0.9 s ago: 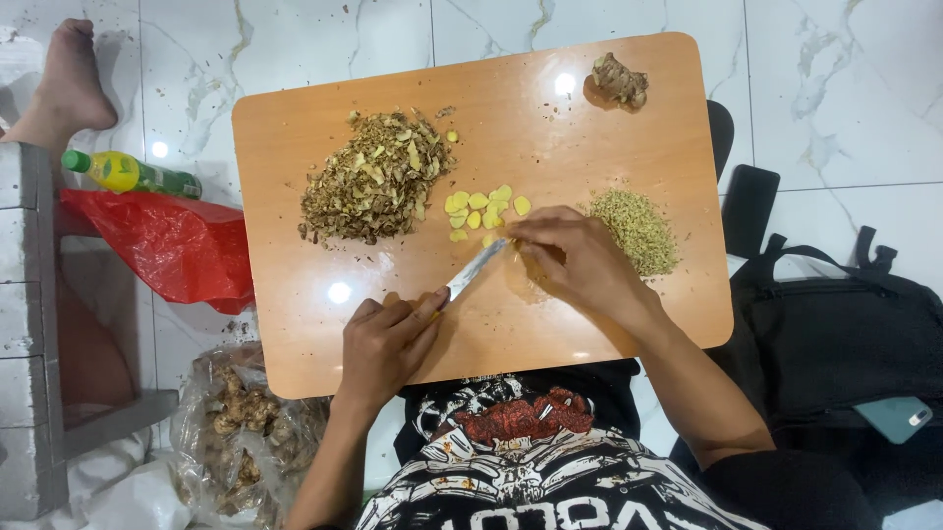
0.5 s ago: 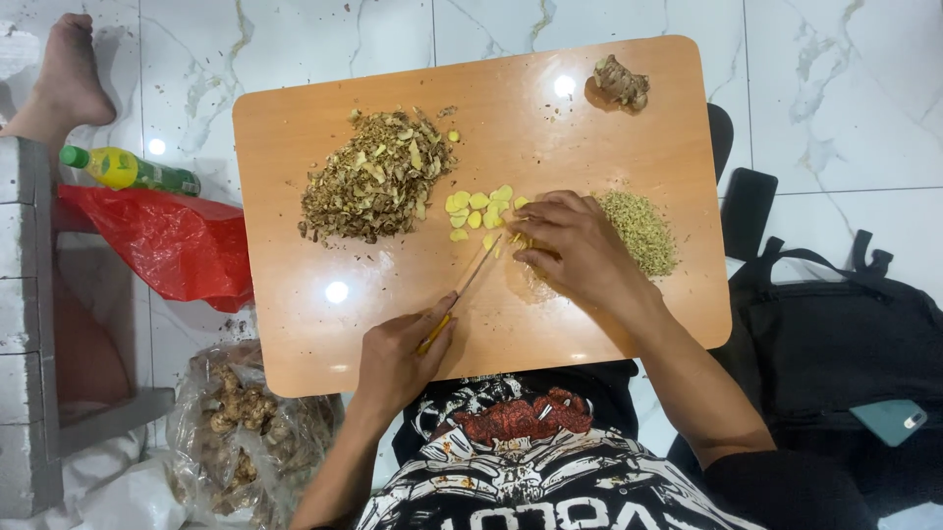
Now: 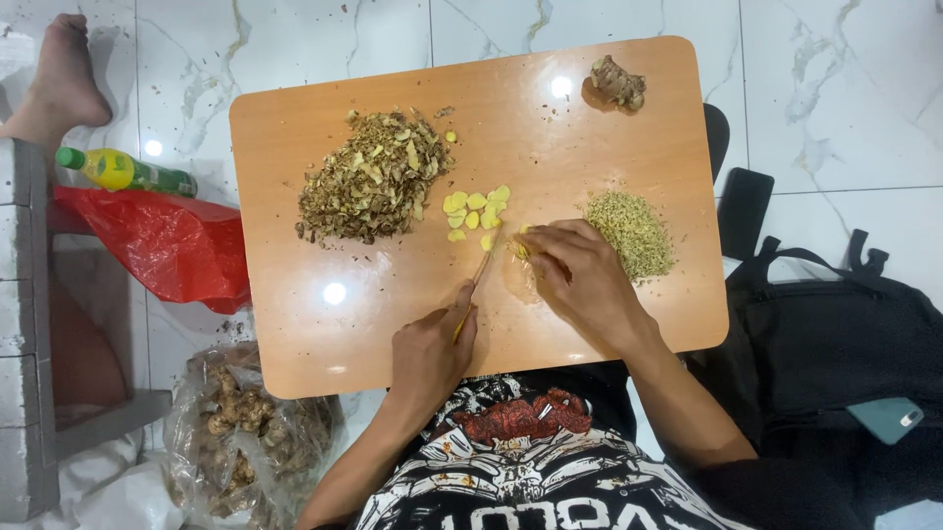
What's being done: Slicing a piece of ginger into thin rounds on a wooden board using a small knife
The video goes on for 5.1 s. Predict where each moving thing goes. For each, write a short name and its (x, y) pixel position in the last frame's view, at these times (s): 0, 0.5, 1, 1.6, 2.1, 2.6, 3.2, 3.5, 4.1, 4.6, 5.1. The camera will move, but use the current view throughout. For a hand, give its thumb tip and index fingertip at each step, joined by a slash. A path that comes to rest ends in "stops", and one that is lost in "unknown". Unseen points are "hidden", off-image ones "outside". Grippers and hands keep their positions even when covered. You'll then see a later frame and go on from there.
small knife with yellow handle: (477, 280) (478, 291) (492, 282) (480, 294) (488, 287) (489, 284) (498, 284) (502, 278) (506, 277) stops
left hand: (467, 313)/(472, 289) (471, 328)/(475, 301) (487, 312)/(491, 289) (471, 325)/(477, 300) (479, 319)/(484, 294) (477, 318)/(484, 292) (489, 318)/(496, 295) (497, 306)/(502, 282) (498, 309)/(502, 283) (500, 311)/(505, 286) (504, 308)/(512, 281)
right hand: (535, 260)/(522, 243) (553, 240)/(536, 232) (547, 259)/(543, 245) (518, 277)/(536, 249) (538, 244)/(525, 227) (525, 248)/(518, 245) (530, 246)/(529, 246) (529, 252)/(527, 251) (536, 250)/(531, 251) stops

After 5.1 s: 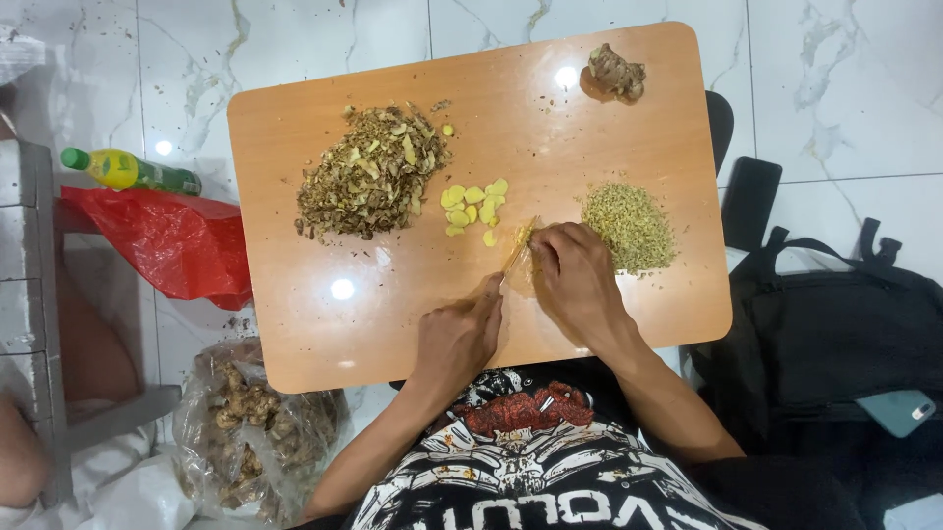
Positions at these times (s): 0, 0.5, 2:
right hand: (536, 244)/(533, 246) (534, 247)/(531, 249) (537, 236)/(519, 230)

